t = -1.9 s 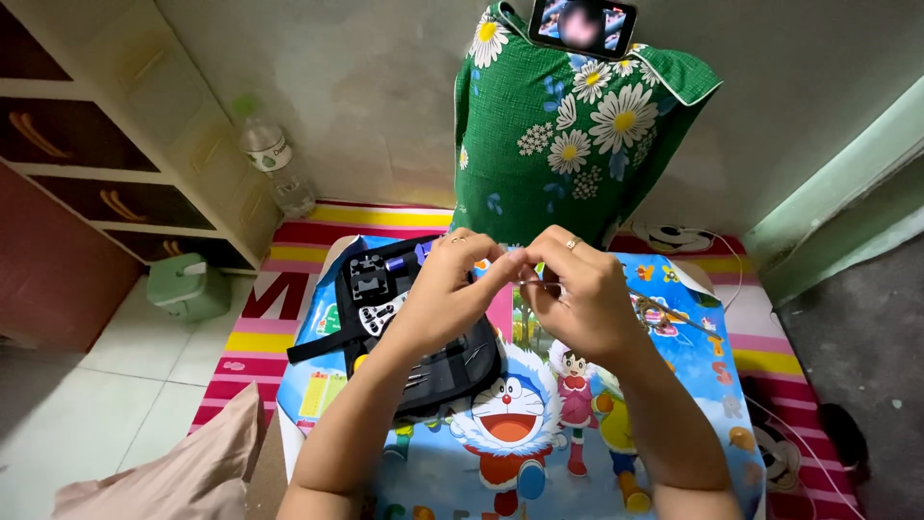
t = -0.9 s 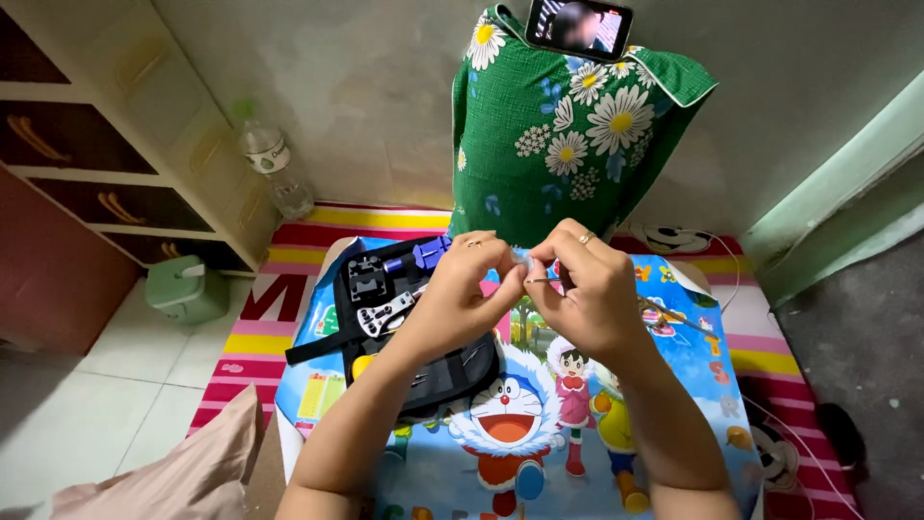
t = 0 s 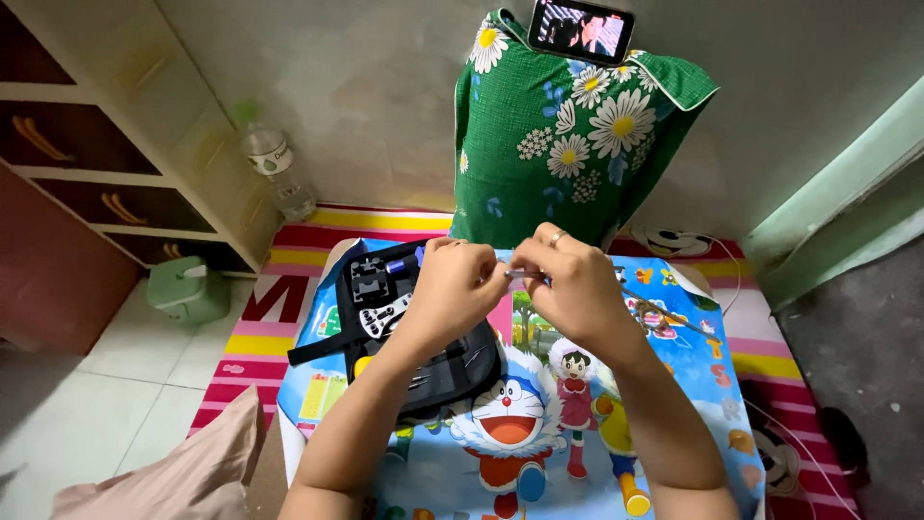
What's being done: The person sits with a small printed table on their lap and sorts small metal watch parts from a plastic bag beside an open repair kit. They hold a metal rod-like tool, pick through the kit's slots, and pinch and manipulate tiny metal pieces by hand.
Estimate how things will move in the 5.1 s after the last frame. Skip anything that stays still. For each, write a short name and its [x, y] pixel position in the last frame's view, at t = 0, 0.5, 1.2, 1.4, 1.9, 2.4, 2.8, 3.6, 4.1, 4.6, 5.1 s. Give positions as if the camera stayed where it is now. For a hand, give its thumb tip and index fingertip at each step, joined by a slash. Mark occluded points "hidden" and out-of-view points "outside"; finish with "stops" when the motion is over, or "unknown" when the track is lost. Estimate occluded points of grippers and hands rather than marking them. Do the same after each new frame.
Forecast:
small clear plastic bag: [511, 270] [520, 267] [535, 261] [534, 275] [512, 295] [497, 304] [497, 310] [540, 306] [528, 328] [529, 321] [452, 357]
thin metal rod tool: [531, 276] [517, 299] [562, 284] [568, 299] [557, 314] [549, 326] [548, 358] [606, 348] [601, 348] [596, 349] hidden
left hand: [502, 270]/[489, 292] [493, 265]/[481, 289] [539, 293]/[531, 227] [542, 332]/[546, 241] [535, 316]/[529, 295] [532, 326]/[532, 301] [533, 343]/[553, 289] [540, 341]/[549, 295] [545, 358]/[544, 318] [542, 346]/[543, 318] [440, 365]/[433, 354]
right hand: [531, 268]/[519, 274] [506, 299]/[508, 295] [531, 270]/[529, 277] [531, 270]/[535, 287] [522, 287]/[524, 312] [516, 312]/[507, 329] [515, 336]/[504, 323] [561, 314]/[558, 327] [551, 354]/[543, 353] [555, 343]/[538, 321] [651, 342]/[646, 320]

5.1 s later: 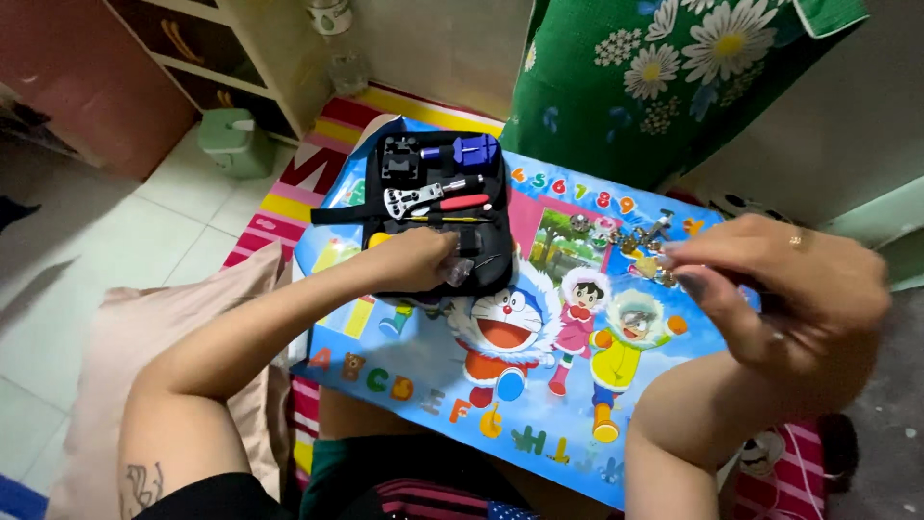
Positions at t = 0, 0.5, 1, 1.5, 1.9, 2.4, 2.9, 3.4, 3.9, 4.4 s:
small clear plastic bag: [458, 270] hidden hidden hidden hidden [484, 249] [493, 207] [487, 193] [494, 177] [502, 175]
left hand: [444, 275]/[440, 263] [454, 259]/[449, 256] [470, 248]/[465, 246] [473, 255]/[476, 242] [469, 266]/[477, 243] [469, 266]/[475, 242] [499, 209]/[497, 200] [469, 196]/[457, 190] [466, 184]/[466, 188] [481, 170]/[484, 167]
right hand: [678, 284]/[680, 257] [712, 295]/[718, 269] [717, 309]/[718, 292] [725, 327]/[725, 303] [729, 338]/[731, 307] [731, 317]/[733, 285] [680, 286]/[675, 255] [583, 228]/[588, 207] [524, 192]/[519, 171] [514, 200]/[510, 189]

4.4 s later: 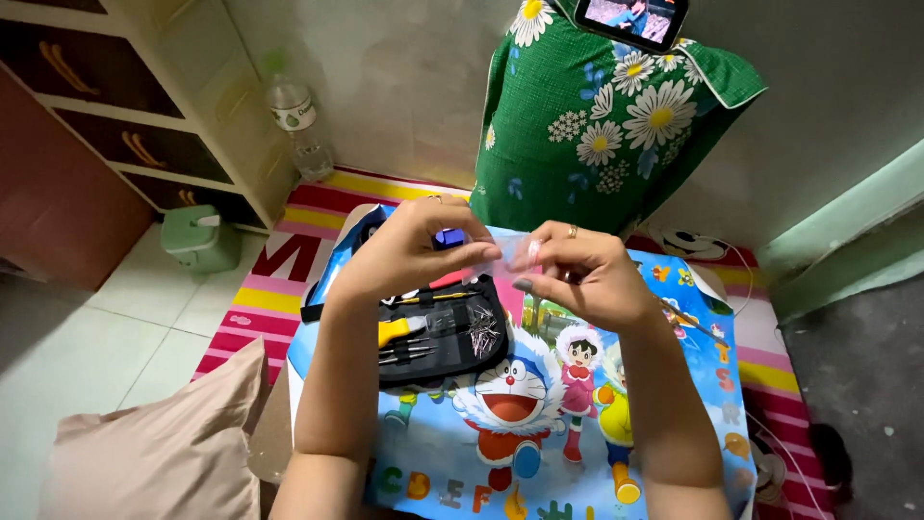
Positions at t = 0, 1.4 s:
small clear plastic bag: [508, 260] [451, 287]
left hand: [489, 258]/[490, 254] outside
right hand: [520, 279]/[516, 271] [465, 354]/[462, 330]

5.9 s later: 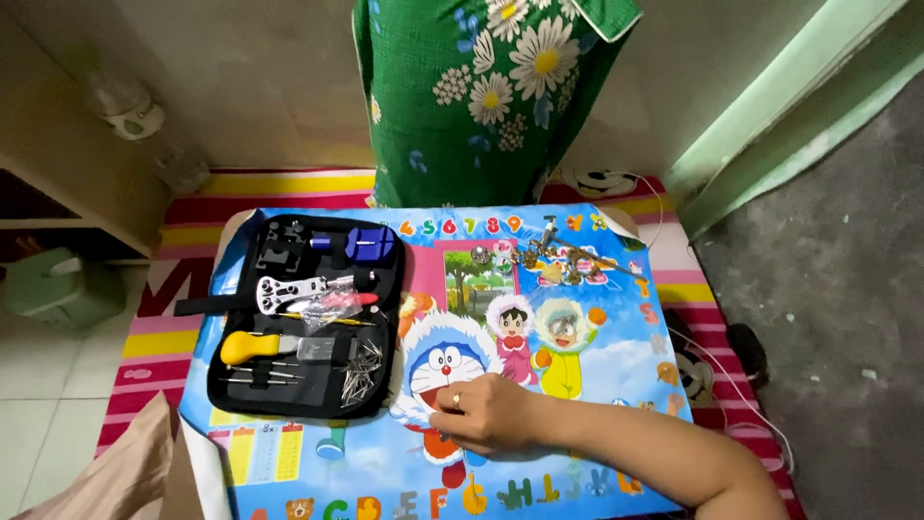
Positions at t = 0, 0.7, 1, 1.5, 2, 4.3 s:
right hand: [452, 427]/[448, 422] [440, 422]/[441, 415] [448, 423]/[436, 413] [449, 430]/[439, 424] [454, 423]/[440, 414] [460, 402]/[452, 395]

